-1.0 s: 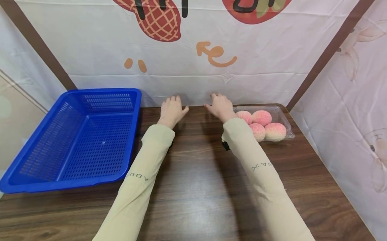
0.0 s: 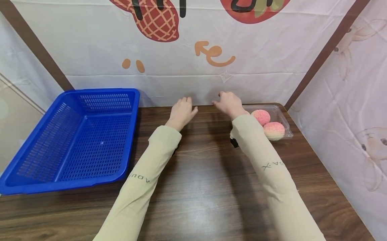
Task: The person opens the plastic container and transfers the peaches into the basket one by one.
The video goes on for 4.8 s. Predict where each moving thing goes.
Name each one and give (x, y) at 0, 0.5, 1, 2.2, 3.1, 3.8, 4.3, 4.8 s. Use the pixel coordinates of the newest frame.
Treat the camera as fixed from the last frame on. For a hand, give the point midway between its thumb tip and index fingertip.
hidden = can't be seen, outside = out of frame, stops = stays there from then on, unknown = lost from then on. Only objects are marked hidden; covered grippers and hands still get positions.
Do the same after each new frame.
left hand: (186, 103) (192, 104) (197, 104) (210, 106) (215, 110) (218, 111) (221, 113) (221, 114)
right hand: (208, 98) (216, 96) (220, 97) (234, 96) (244, 99) (253, 101) (258, 103) (263, 104)

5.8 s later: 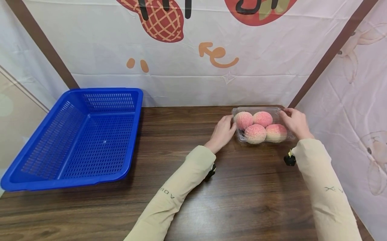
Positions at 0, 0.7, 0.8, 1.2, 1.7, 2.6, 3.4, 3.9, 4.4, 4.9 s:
clear plastic container of peaches: (263, 125) (262, 125) (263, 125) (262, 125) (262, 125) (262, 126) (258, 125) (256, 125) (253, 124) (250, 125)
left hand: (226, 118) (228, 121) (228, 121) (229, 122) (230, 125) (229, 126) (226, 126) (223, 126) (221, 126) (217, 126)
right hand: (274, 110) (277, 114) (277, 115) (277, 115) (276, 115) (276, 116) (273, 116) (270, 116) (268, 117) (265, 119)

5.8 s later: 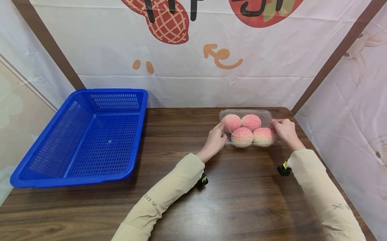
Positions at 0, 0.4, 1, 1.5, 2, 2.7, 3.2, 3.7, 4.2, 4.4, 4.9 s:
clear plastic container of peaches: (249, 128) (248, 128) (245, 129) (242, 129) (240, 129) (236, 130) (234, 131) (232, 132) (228, 133) (227, 134) (224, 134)
right hand: (265, 122) (263, 123) (260, 124) (258, 123) (255, 124) (252, 123) (250, 124) (248, 125) (245, 125) (244, 126) (240, 129)

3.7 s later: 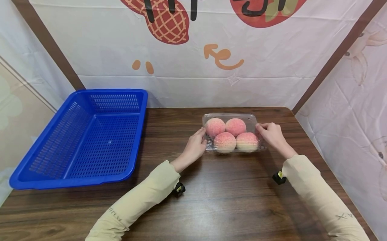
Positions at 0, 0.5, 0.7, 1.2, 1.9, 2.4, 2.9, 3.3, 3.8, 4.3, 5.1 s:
clear plastic container of peaches: (232, 133) (229, 134) (228, 134) (225, 135) (221, 137) (217, 137) (214, 138) stops
right hand: (248, 126) (245, 126) (244, 126) (241, 130) (237, 131) (235, 133) (231, 134) (229, 134) (227, 130) (231, 130) (234, 137)

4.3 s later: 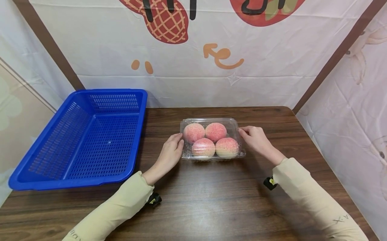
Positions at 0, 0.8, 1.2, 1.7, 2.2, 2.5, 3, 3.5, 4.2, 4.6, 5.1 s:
right hand: (231, 129) (234, 136) (234, 139) (234, 142) (234, 145) (235, 147) (236, 148) (236, 150) stops

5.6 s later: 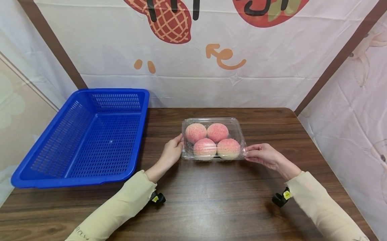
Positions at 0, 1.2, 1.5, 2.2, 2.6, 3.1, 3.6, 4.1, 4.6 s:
left hand: (175, 137) (174, 138) (174, 139) (174, 146) (174, 149) (174, 151) stops
right hand: (237, 153) (238, 145) stops

